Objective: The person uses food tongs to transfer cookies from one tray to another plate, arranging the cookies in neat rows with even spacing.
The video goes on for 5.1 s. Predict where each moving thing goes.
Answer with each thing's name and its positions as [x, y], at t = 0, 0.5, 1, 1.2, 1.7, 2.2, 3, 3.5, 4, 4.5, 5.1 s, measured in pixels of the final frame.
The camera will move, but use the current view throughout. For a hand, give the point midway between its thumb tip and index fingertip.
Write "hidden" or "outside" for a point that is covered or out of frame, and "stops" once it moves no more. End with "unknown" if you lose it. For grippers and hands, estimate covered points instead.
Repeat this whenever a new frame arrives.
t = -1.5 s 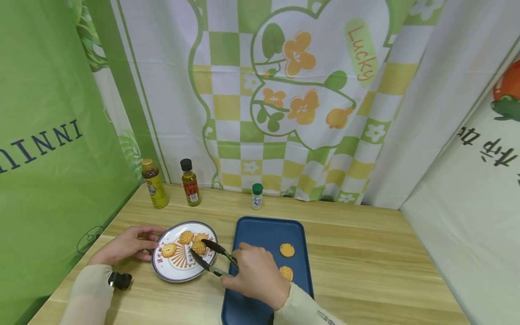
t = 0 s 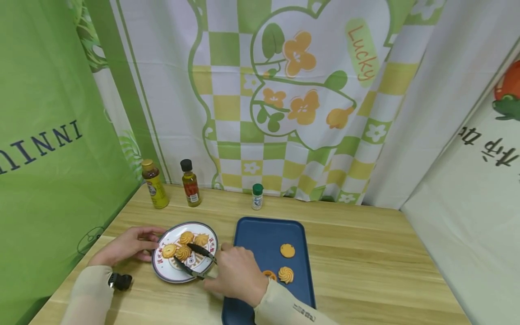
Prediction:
black-tipped food tongs: [210, 270] [213, 270] [230, 267] [234, 267] [259, 268] [290, 267] [314, 270] [314, 270] [314, 270] [306, 267] [281, 262]
flat round cookie: [287, 250] [287, 250] [287, 250] [287, 250] [287, 250] [287, 250] [287, 250] [288, 250] [288, 248] [279, 245] [253, 241]
right hand: [219, 276] [223, 276] [237, 268] [240, 266] [265, 271] [293, 267] [318, 272] [320, 274] [318, 272] [309, 267] [285, 264]

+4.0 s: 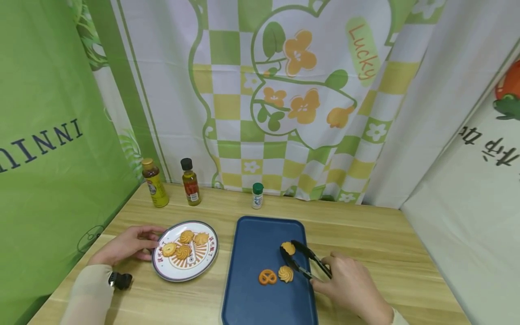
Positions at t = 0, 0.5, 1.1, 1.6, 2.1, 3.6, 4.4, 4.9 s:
black-tipped food tongs: [314, 269] [306, 266] [281, 262] [258, 264] [242, 266] [226, 267] [231, 270] [250, 271]
flat round cookie: [288, 247] [279, 244] [253, 240] [231, 243] [215, 247] [200, 252] stops
right hand: [318, 271] [309, 266] [285, 263] [262, 264] [247, 266] [234, 273] [237, 271] [255, 275]

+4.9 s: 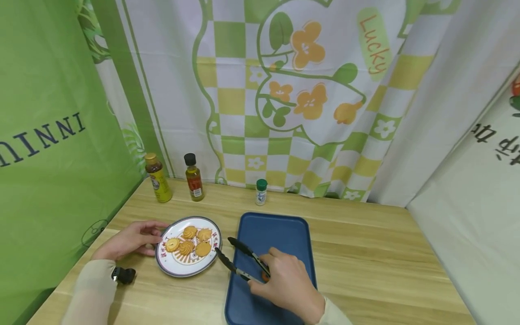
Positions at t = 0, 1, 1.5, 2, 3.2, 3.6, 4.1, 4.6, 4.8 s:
black-tipped food tongs: [253, 269] [291, 291] [297, 302] [299, 308] [295, 303] [284, 299] [259, 291] [226, 282] [216, 281]
pretzel-shaped cookie: [266, 274] [266, 274] [266, 274] [269, 278] [264, 272] [252, 267] [224, 259] [192, 258] [183, 259]
right hand: [258, 274] [292, 290] [300, 303] [304, 312] [299, 305] [288, 299] [261, 291] [231, 283] [224, 283]

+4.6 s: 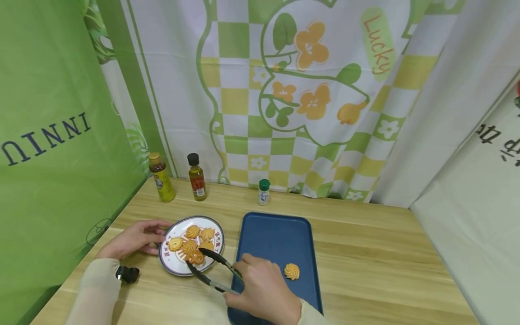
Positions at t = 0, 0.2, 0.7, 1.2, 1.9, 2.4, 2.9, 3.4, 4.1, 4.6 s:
black-tipped food tongs: [229, 282] [219, 280] [209, 280] [209, 280] [220, 281] [239, 283] [268, 285] [288, 289] [321, 293] [324, 300]
pretzel-shaped cookie: [195, 257] [186, 258] [177, 261] stops
right hand: [234, 282] [227, 282] [211, 276] [210, 275] [226, 285] [244, 285] [270, 287] [291, 292] [325, 297] [330, 309]

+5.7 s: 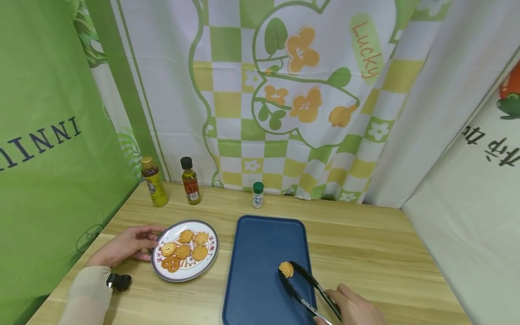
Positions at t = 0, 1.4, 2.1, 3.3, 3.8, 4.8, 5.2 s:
black-tipped food tongs: [315, 298] [266, 282] [239, 277] [221, 284] [226, 285] [293, 261] [319, 254]
swirl butter cookie: [286, 269] [234, 256] [207, 255] [189, 266] stops
right hand: [321, 305] [268, 285] [243, 279] [225, 283] [232, 288] [294, 260] [321, 255]

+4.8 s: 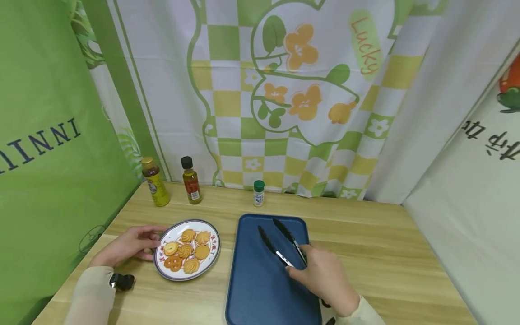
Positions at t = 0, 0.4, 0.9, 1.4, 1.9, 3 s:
black-tipped food tongs: [295, 258] [320, 251] [350, 264] [357, 269] stops
right hand: [296, 257] [323, 252] [350, 267] [357, 276] stops

